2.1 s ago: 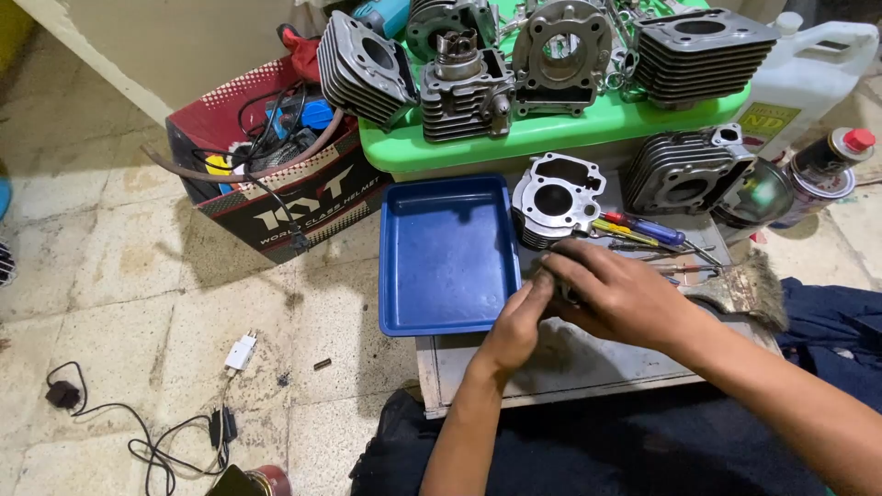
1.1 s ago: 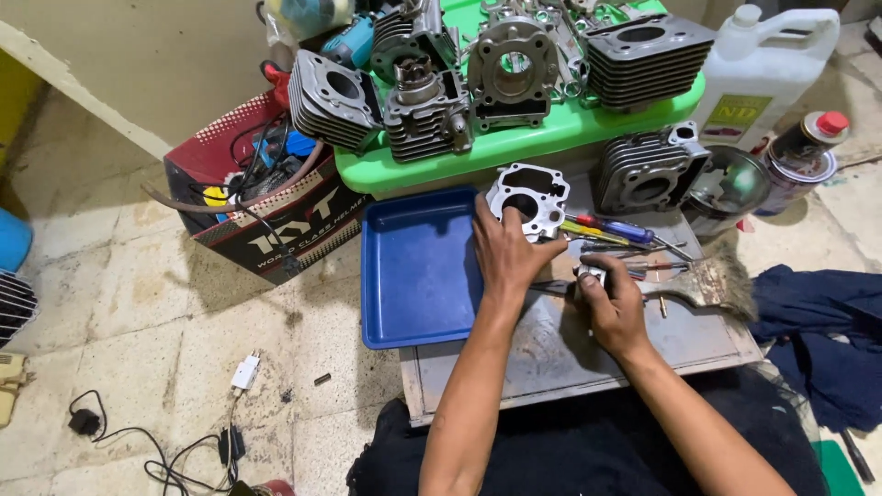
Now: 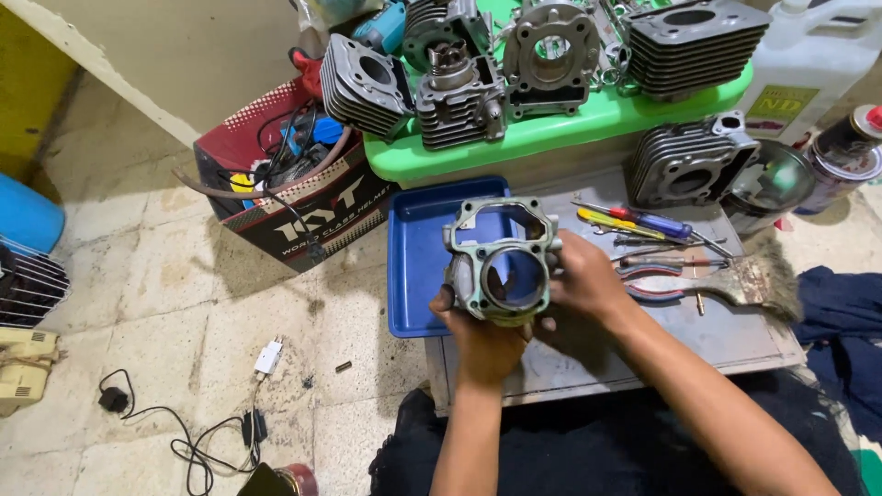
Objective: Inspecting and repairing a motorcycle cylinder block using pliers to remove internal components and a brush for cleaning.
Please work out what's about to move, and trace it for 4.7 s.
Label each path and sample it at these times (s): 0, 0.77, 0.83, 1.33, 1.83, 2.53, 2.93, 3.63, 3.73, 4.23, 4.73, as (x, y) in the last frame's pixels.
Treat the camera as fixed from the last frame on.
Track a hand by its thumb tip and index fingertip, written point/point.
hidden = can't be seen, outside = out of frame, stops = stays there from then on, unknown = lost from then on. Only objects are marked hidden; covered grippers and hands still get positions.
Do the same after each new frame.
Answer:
finned cylinder block with green gasket: (502, 265) (521, 283) (519, 284) (528, 282) (538, 284) (545, 280) (532, 281) (548, 293) stops
left hand: (442, 271)/(499, 245) (457, 291)/(501, 265) (458, 293)/(504, 263) (469, 303)/(532, 263) (493, 324)/(524, 265) (504, 319)/(534, 266) (479, 319)/(529, 258) (482, 307)/(538, 269) (486, 306)/(546, 268) (478, 311)/(533, 271) (490, 312)/(554, 270)
right hand: (530, 278)/(543, 248) (539, 276)/(539, 243) (566, 265)/(566, 241) (568, 348)/(583, 292) (597, 263)/(611, 235) (583, 236)/(596, 233) (608, 238)/(613, 231) (573, 257)/(573, 245) (574, 256)/(571, 249) (597, 204)/(585, 221) (564, 257)/(569, 238)

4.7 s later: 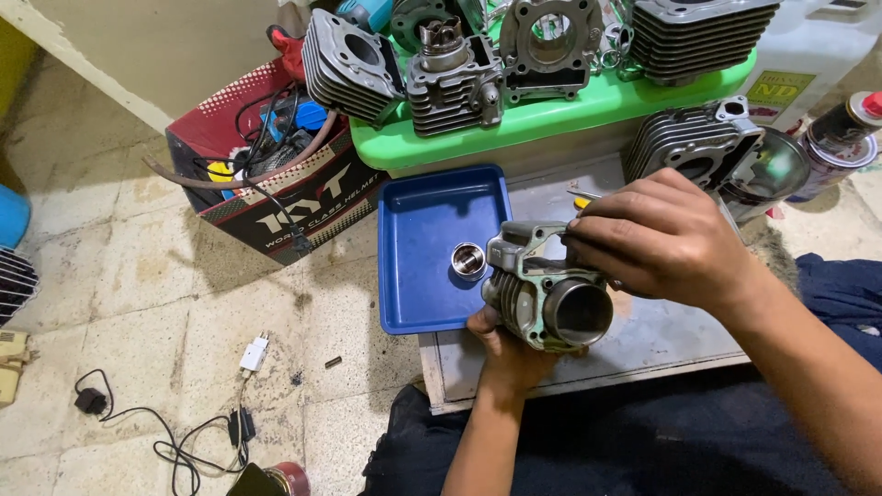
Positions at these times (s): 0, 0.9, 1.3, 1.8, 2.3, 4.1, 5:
finned cylinder block with green gasket: (546, 285) (547, 284) (544, 292) (541, 277) (529, 271) (494, 285) (496, 303)
needle-nose pliers with red and dark handles: (624, 279) (624, 279) (624, 279) (624, 279) hidden (662, 257) (593, 339)
left hand: (487, 307)/(552, 261) (493, 307)/(542, 260) (494, 305)/(550, 261) (496, 304)/(540, 250) (506, 319)/(524, 259) (477, 336)/(469, 270) (480, 349)/(473, 298)
right hand: (567, 250)/(574, 229) (635, 168)/(653, 188) (563, 270)/(547, 234) (579, 264)/(583, 241) (554, 278)/(561, 269) (666, 276)/(668, 287) (634, 401)/(619, 371)

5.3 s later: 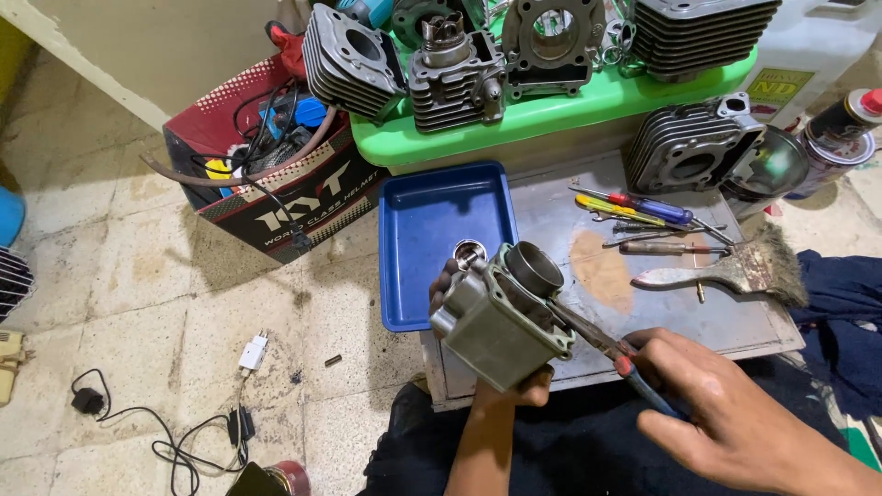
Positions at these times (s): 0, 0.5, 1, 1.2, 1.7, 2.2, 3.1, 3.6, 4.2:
finned cylinder block with green gasket: (503, 314) (500, 328) (500, 327) (509, 322) (502, 335) (497, 341) (505, 356) (506, 361) (501, 371)
needle-nose pliers with red and dark handles: (615, 354) (617, 356) (615, 362) (615, 360) (624, 366) (622, 374) (610, 393) (613, 402) (616, 402)
left hand: (479, 358)/(472, 306) (478, 371)/(471, 317) (477, 374)/(471, 322) (477, 374)/(471, 321) (480, 378)/(473, 325) stops
right hand: (641, 408)/(631, 378) (641, 398)/(641, 383) (639, 385)/(650, 379) (638, 383)/(649, 377) (643, 401)/(650, 391) (643, 412)/(650, 394) (625, 416)/(650, 417) stops

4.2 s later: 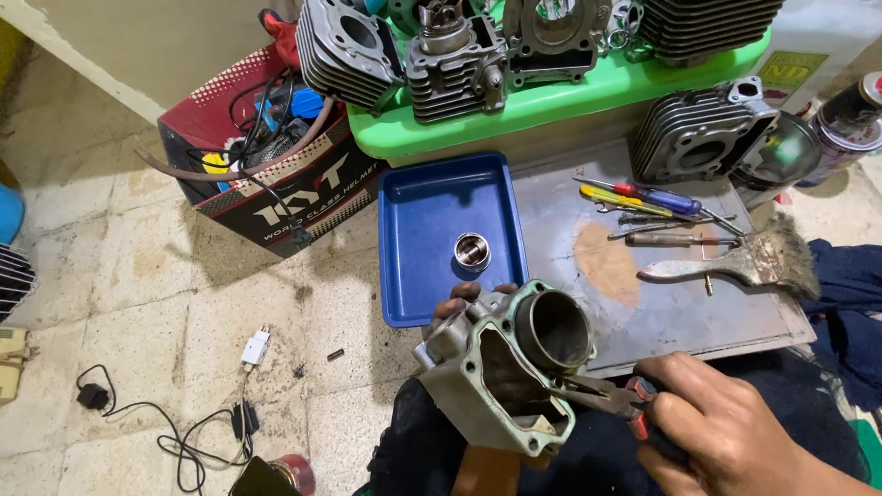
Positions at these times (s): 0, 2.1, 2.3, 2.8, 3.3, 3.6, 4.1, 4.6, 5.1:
finned cylinder block with green gasket: (506, 366) (549, 259) (562, 251) (571, 253) (579, 263) (579, 263) (578, 253) (588, 254) (579, 250)
needle-nose pliers with red and dark handles: (624, 402) (638, 300) (639, 273) (647, 275) (653, 281) (646, 287) (639, 283) stops
left hand: (491, 373)/(483, 323) (546, 312)/(548, 283) (552, 289)/(550, 266) (577, 287)/(560, 251) (602, 304)/(570, 283) (596, 305)/(540, 268) (590, 294)/(546, 276) (602, 314)/(540, 248) (581, 305)/(533, 231)
right hand: (638, 418)/(661, 419) (650, 352)/(671, 336) (655, 320)/(667, 284) (663, 327)/(685, 305) (664, 330)/(676, 293) (650, 335)/(668, 306) (640, 331)/(655, 295) (647, 347)/(667, 320) (646, 334)/(665, 278)

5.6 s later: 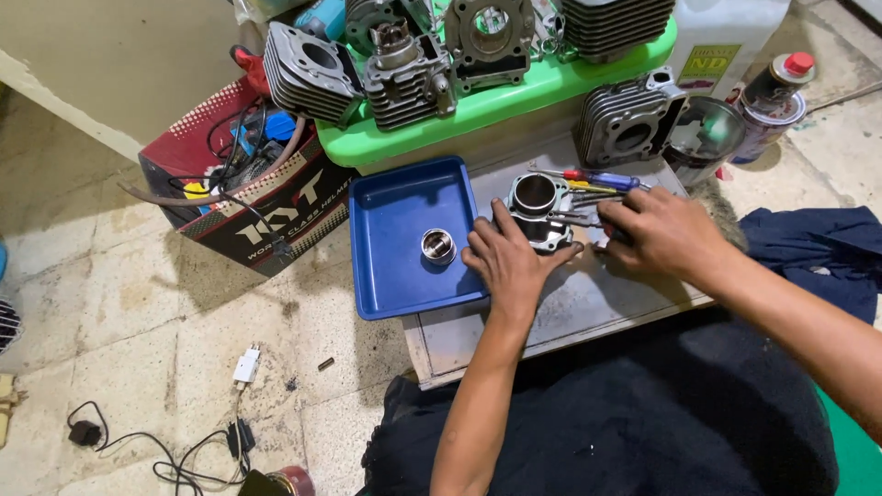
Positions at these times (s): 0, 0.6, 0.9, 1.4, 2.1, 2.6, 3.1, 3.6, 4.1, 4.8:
small metal piston: (438, 247) (438, 247) (438, 247) (438, 247) (438, 247) (438, 247) (438, 247) (438, 247) (438, 247) (504, 267)
needle-nose pliers with red and dark handles: (593, 220) (586, 235) (588, 234) (597, 224) (580, 235) (582, 233) (588, 231) (599, 244) (612, 252) (612, 256)
left hand: (573, 256)/(495, 204) (569, 262)/(497, 204) (566, 263)/(500, 205) (566, 264)/(500, 206) (561, 264)/(501, 213) (564, 257)/(499, 213) (562, 258)/(501, 215) (560, 256)/(502, 214) (538, 262)/(457, 207) (515, 279)/(493, 222)
right hand: (611, 248)/(602, 208) (598, 269)/(601, 237) (606, 268)/(605, 234) (620, 247)/(607, 215) (592, 266)/(599, 230) (604, 267)/(598, 230) (604, 265)/(600, 223) (602, 265)/(623, 240) (613, 299)/(618, 300) (548, 325)/(555, 267)

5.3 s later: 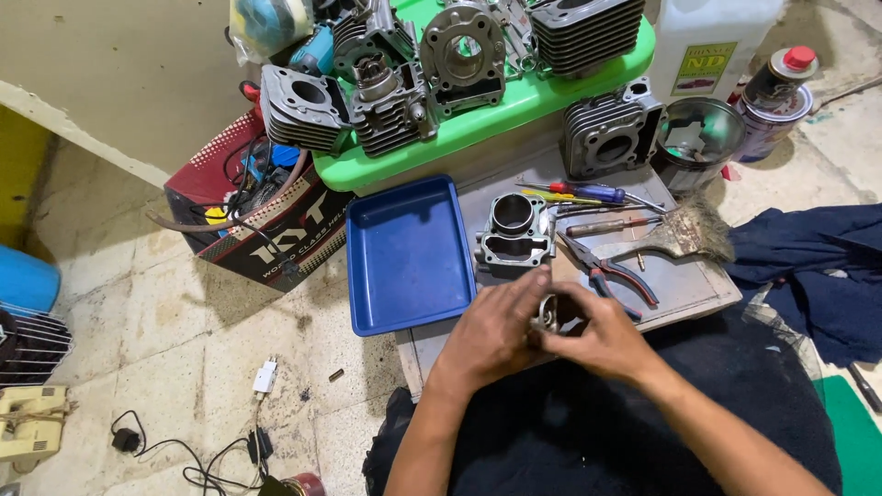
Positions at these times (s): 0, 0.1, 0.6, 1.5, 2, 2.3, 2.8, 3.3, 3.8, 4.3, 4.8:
finned cylinder block with green gasket: (515, 233) (515, 233) (519, 237) (514, 241) (516, 244) (513, 243) (518, 242) (526, 228) (537, 225) stops
small metal piston: (550, 313) (548, 287) (515, 201) (506, 213) (503, 212) (500, 211) (510, 209) (559, 203) (577, 208) stops
left hand: (552, 332)/(546, 273) (550, 332)/(513, 250) (549, 277)/(477, 222) (553, 268)/(480, 227) (544, 274)/(482, 226) (548, 270)/(478, 225) (548, 273)/(480, 221) (530, 282)/(515, 172) (554, 276)/(539, 164) stops
right hand: (534, 339)/(540, 288) (543, 316)/(549, 265) (524, 225)/(511, 185) (533, 225)/(502, 211) (530, 229)/(503, 211) (526, 228)/(499, 207) (538, 223)/(506, 200) (563, 227)/(550, 178) (580, 236)/(569, 184) stops

